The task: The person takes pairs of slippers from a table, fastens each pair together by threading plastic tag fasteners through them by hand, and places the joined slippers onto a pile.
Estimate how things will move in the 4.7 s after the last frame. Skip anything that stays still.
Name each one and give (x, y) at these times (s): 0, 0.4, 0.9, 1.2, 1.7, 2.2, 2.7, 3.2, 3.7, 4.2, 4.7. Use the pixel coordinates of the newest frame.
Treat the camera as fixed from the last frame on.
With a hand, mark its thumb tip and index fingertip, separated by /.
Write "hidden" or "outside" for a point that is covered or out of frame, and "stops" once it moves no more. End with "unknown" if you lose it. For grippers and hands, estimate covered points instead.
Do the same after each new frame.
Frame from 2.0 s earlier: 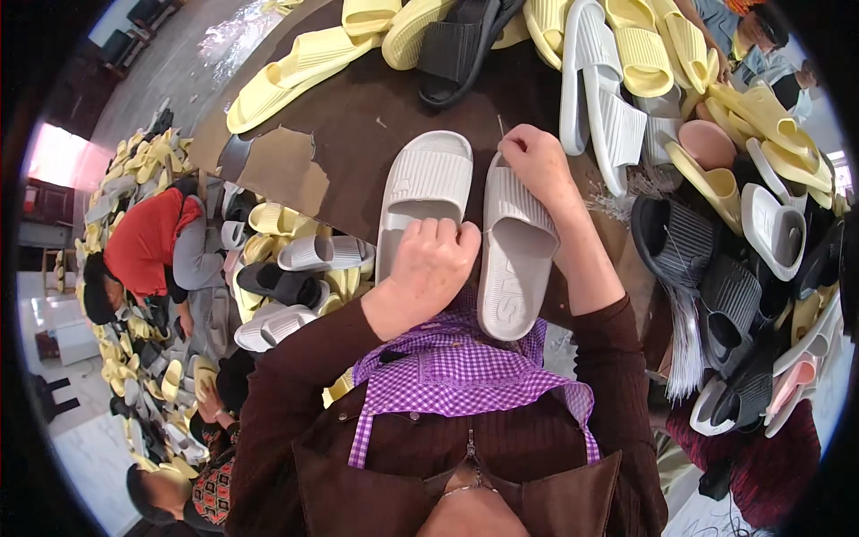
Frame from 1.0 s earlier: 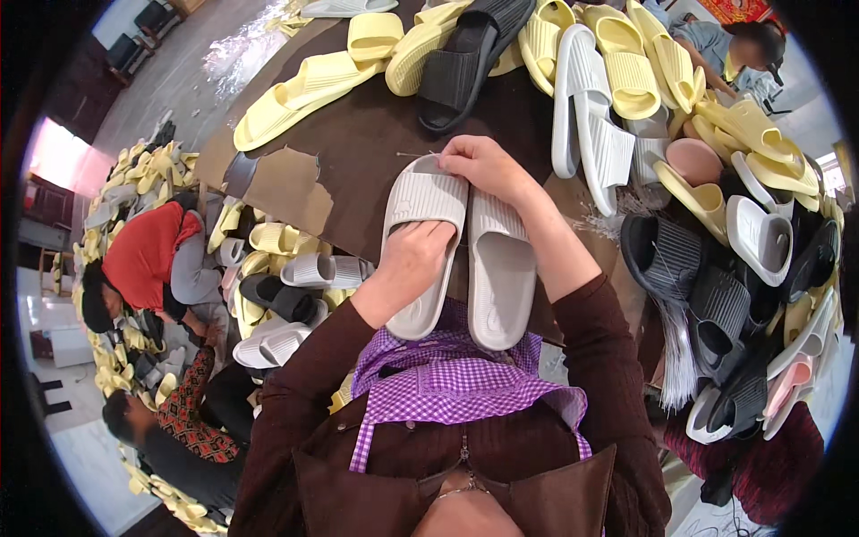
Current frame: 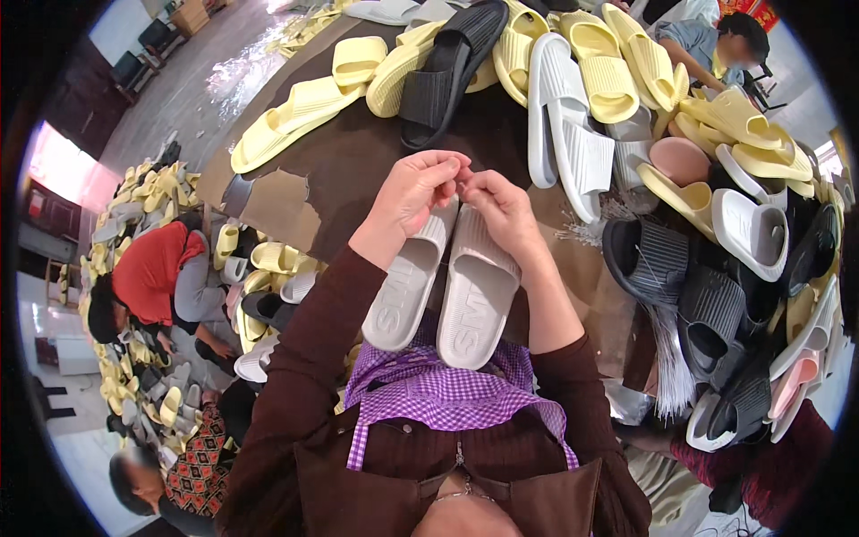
light gray slipper: (411, 271) (411, 271) (411, 271) (411, 271) (411, 271) (411, 258) (402, 167) (620, 90) (816, 164) hidden hidden
light gray slipper: (479, 282) (479, 282) (479, 282) (479, 282) (479, 282) (476, 280) (482, 199) (675, 162) hidden hidden hidden
thin plastic tag fastener: (462, 179) (485, 171) (482, 182) (483, 185) (490, 181) (490, 181) hidden hidden hidden hidden hidden
left hand: (456, 160)/(466, 164) (465, 169)/(470, 183) (468, 173)/(472, 188) (473, 179)/(474, 192) (461, 169)/(463, 159) (374, 319)/(372, 313) (398, 256)/(391, 237) (442, 256)/(445, 247) (429, 261)/(435, 255) (428, 263)/(434, 253) unknown
right hand: (469, 192)/(466, 188) (488, 182)/(486, 179) (488, 186)/(488, 180) (489, 186)/(487, 182) (511, 173)/(512, 169) (485, 357)/(485, 344) (493, 289)/(481, 274) (669, 245)/(665, 210) unknown

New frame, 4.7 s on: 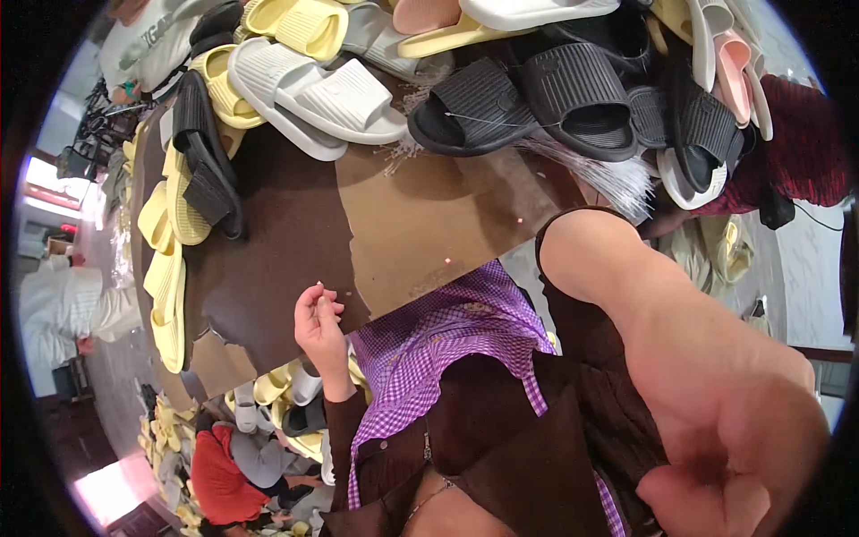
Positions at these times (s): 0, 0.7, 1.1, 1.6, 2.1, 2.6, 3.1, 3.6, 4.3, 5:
light gray ribbed slipper: (278, 91) (278, 91) (278, 91) (270, 92) (201, 189) (196, 217) (177, 288) (283, 273) (308, 277) (300, 287)
light gray ribbed slipper: (344, 102) (344, 102) (344, 102) (347, 92) (290, 176) (287, 223) (307, 235) (377, 236) (382, 210) (342, 229)
right hand: (763, 429)/(730, 410) (771, 359)/(723, 353) (409, 147)/(382, 167) (393, 115)/(375, 132) (344, 207)/(338, 220) (343, 261)/(342, 272) (396, 205)/(384, 204) (354, 147)/(372, 154) (334, 145)/(342, 142) (361, 223)/(355, 211)

